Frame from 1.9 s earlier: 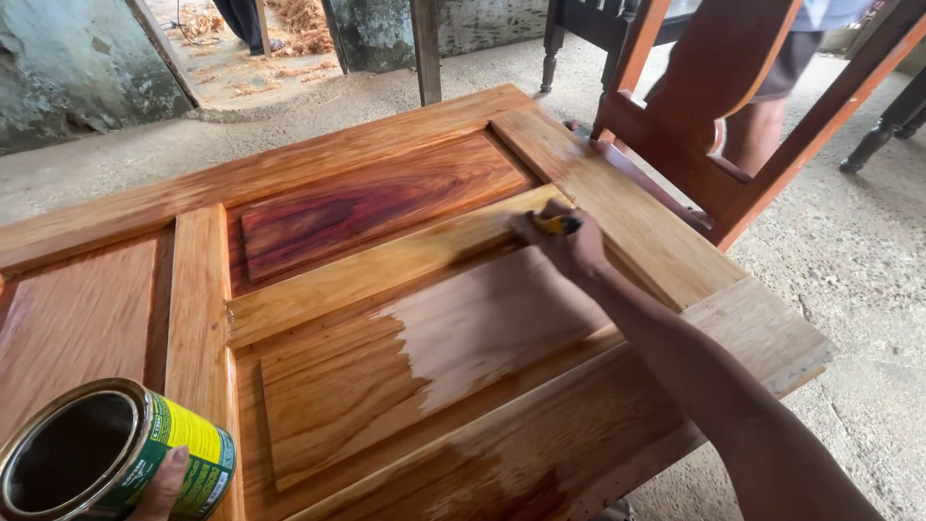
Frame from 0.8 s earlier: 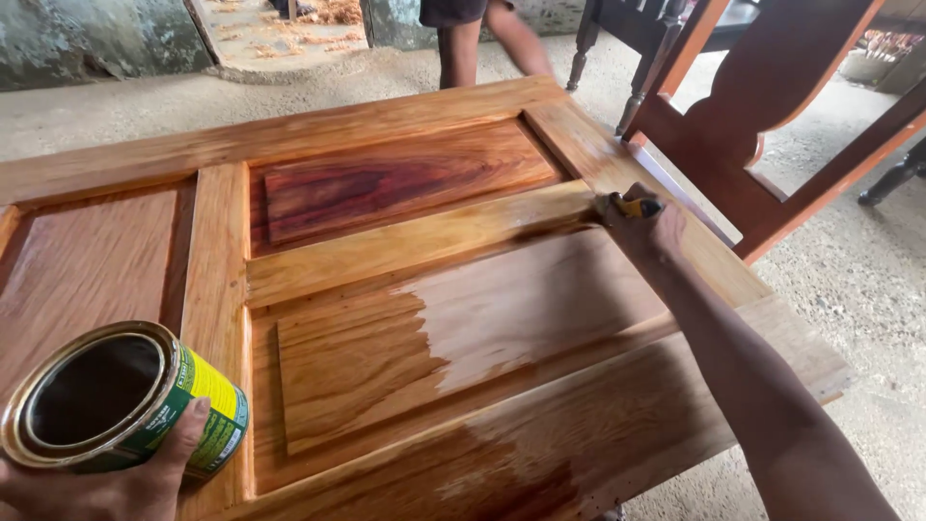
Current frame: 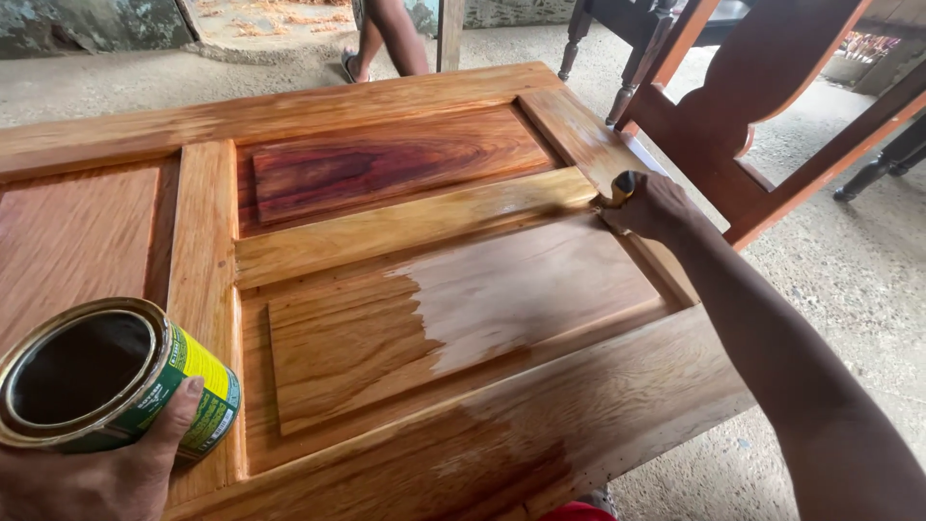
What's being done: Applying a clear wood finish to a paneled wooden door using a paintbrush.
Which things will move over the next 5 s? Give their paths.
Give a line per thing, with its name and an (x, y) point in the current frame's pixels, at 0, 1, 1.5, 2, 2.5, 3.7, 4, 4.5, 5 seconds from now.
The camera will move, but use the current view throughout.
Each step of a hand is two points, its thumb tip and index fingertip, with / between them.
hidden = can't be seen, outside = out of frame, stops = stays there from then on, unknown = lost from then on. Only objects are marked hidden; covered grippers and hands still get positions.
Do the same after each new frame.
open green and yellow can of wood finish: (119, 382) (117, 384) (125, 374) (122, 382) (118, 382) (108, 379) (105, 382) (94, 390) (97, 386)
paintbrush with yellow and black handle: (618, 195) (624, 184) (672, 217) (610, 177) (607, 170) (505, 196) (431, 195) (592, 166) (368, 234)
left hand: (193, 391)/(107, 356) (190, 387)/(133, 358) (196, 382)/(149, 356) (194, 391)/(139, 357) (192, 394)/(81, 359) (194, 383)/outside (190, 386)/outside (185, 388)/outside (184, 380)/outside
right hand: (601, 216)/(620, 205) (602, 198)/(619, 198) (649, 238)/(667, 235) (594, 186)/(608, 184) (584, 179)/(597, 183) (512, 221)/(515, 201) (432, 232)/(427, 221) (584, 190)/(584, 178) (383, 261)/(388, 241)

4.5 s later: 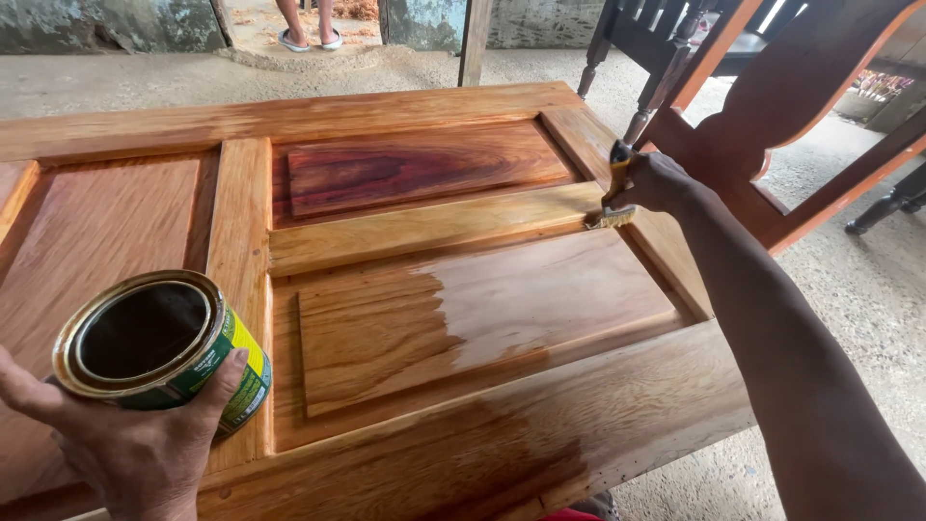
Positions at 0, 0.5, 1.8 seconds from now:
paintbrush with yellow and black handle: (616, 185) (402, 234) (532, 231)
right hand: (607, 208)/(608, 196) (414, 260)/(420, 242) (506, 242)/(517, 247)

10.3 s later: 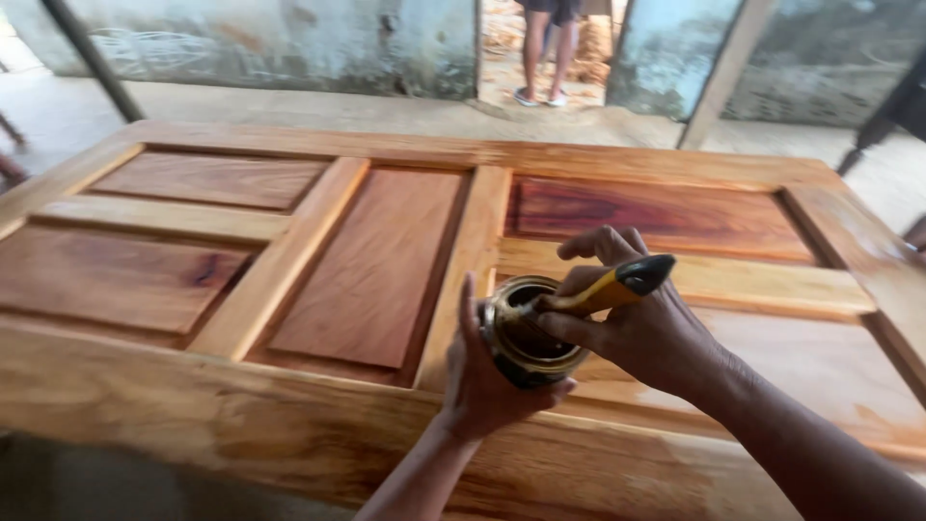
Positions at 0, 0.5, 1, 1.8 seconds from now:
paintbrush with yellow and black handle: (590, 297) (557, 299) (573, 274) (764, 293)
right hand: (549, 325)/(565, 303) (545, 336)/(547, 306) (553, 314)/(565, 303) (720, 306)/(731, 311)

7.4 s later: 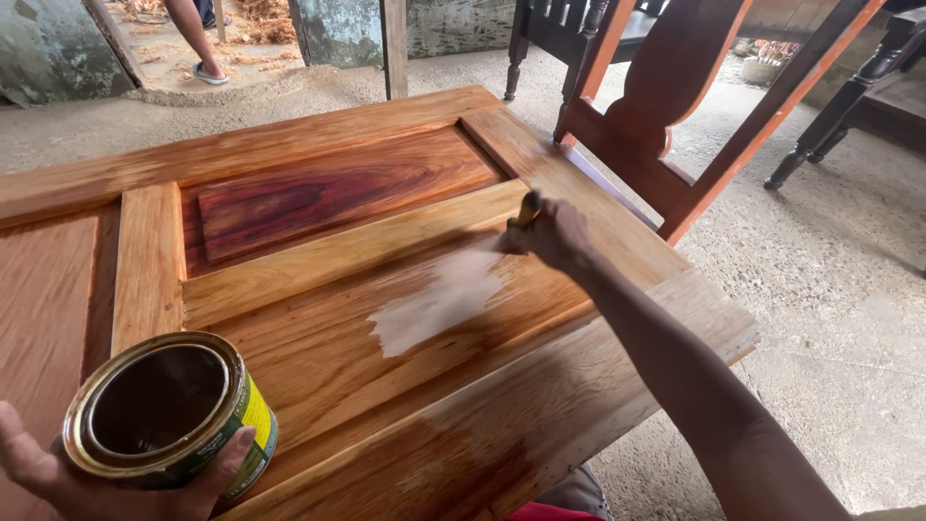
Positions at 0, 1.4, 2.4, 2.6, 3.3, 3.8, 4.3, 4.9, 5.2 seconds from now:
open green and yellow can of wood finish: (171, 414) (170, 413) (174, 408) (181, 403) (165, 418) (152, 421) (159, 413) (157, 411) (150, 414)
paintbrush with yellow and black handle: (524, 220) (544, 207) (617, 243) (602, 232) (400, 252) (472, 213) (419, 237) (382, 256) (414, 244)
left hand: (232, 427)/(12, 396) (247, 445)/(132, 366) (246, 431)/(75, 370) (247, 428)/(42, 381) (242, 442)/outside (237, 438)/outside (241, 431)/outside (240, 431)/outside (233, 433)/outside
right hand: (515, 227)/(528, 221) (522, 213)/(531, 214) (600, 257)/(622, 248) (584, 248)/(598, 247) (377, 267)/(389, 268) (455, 235)/(470, 229) (413, 265)/(412, 253) (379, 287)/(395, 266) (398, 254)/(410, 255)

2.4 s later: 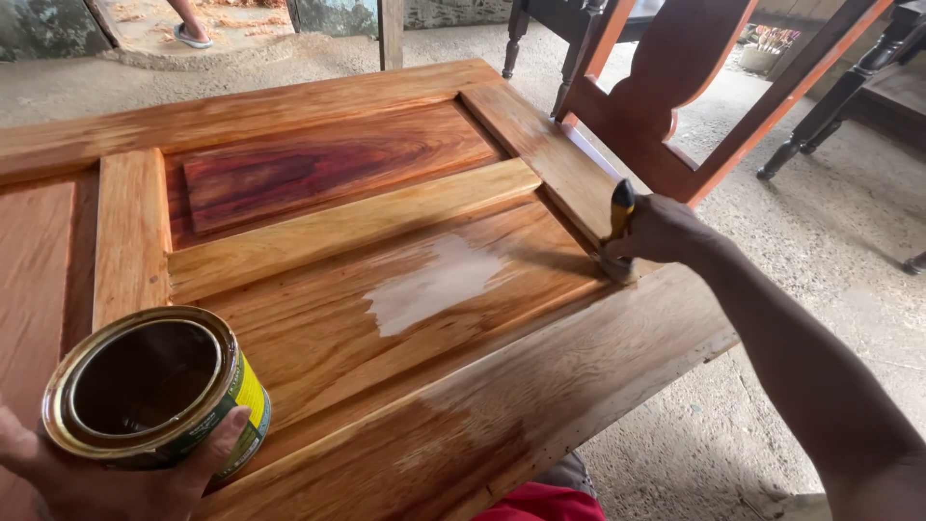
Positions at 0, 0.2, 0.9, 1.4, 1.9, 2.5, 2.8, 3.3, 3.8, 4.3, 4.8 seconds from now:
open green and yellow can of wood finish: (156, 392) (164, 388) (147, 403) (132, 407) (140, 399) (138, 397) (130, 400) (131, 401) (134, 407) (138, 423) (139, 421)
paintbrush with yellow and black handle: (619, 230) (605, 218) (397, 233) (473, 194) (417, 218) (378, 237) (411, 225) (424, 265) (192, 317) (169, 359) (138, 369)
left hand: (234, 417)/(45, 351) (236, 413)/(6, 364) (230, 428)/outside (226, 426)/outside (229, 418)/outside (228, 417)/outside (220, 420)/outside (224, 419)/outside (225, 426)/outside (239, 446)/outside (242, 444)/outside
right hand: (602, 244)/(623, 236) (586, 234)/(600, 234) (373, 248)/(385, 250) (454, 217)/(469, 211) (411, 247)/(409, 234) (374, 269)/(391, 248) (394, 235)/(406, 237) (412, 269)/(431, 265) (138, 355)/(169, 334) (182, 400)/(176, 366) (153, 441)/(153, 413)

